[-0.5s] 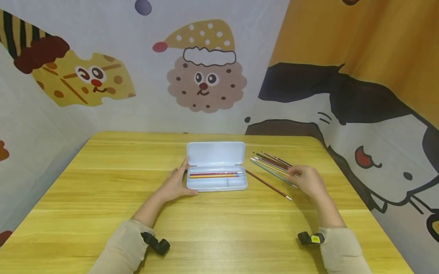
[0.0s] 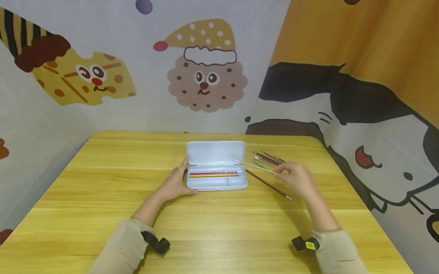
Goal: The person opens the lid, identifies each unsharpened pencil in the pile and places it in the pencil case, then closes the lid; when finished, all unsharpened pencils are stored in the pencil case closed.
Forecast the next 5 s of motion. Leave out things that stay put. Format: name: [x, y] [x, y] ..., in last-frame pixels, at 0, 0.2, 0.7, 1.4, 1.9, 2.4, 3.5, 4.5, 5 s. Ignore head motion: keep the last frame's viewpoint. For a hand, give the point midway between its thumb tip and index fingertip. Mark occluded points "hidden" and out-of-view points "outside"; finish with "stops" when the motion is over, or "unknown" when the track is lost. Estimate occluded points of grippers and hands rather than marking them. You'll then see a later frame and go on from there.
white unsharpened pencil: [260, 168] [249, 171] [227, 173] [217, 172] [216, 174] stops
right hand: [275, 175] [266, 177] [243, 177] [230, 173] [229, 174] [229, 175] [273, 170] [291, 173] [290, 174]

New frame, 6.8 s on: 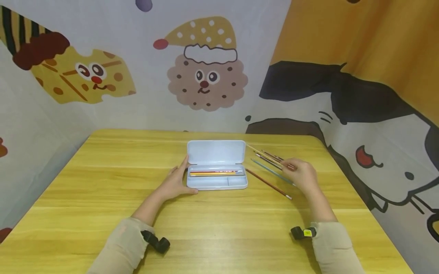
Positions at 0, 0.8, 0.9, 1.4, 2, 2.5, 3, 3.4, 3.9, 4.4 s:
yellow unsharpened pencil: [267, 156] [241, 161] [237, 162] [222, 167] [218, 169] stops
right hand: [284, 166] [259, 166] [254, 167] [238, 169] [233, 170] [230, 170] [234, 170] [252, 172] [276, 175] [290, 176]

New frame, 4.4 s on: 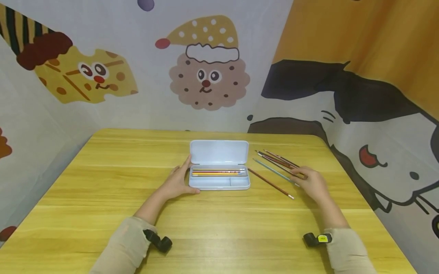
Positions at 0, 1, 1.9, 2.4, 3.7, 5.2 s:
dark green unsharpened pencil: [282, 165] [281, 166] [269, 160] [248, 165] [219, 171] [217, 174]
right hand: [293, 175] [299, 177] [292, 170] [272, 171] [241, 170] [238, 159]

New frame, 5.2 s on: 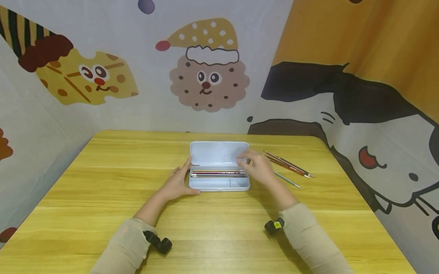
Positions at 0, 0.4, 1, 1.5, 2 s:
pale blue pencil case: [219, 167] [219, 167] [219, 168] [219, 172] [219, 176]
right hand: [238, 160] [238, 144] [238, 148] [241, 159] [240, 173]

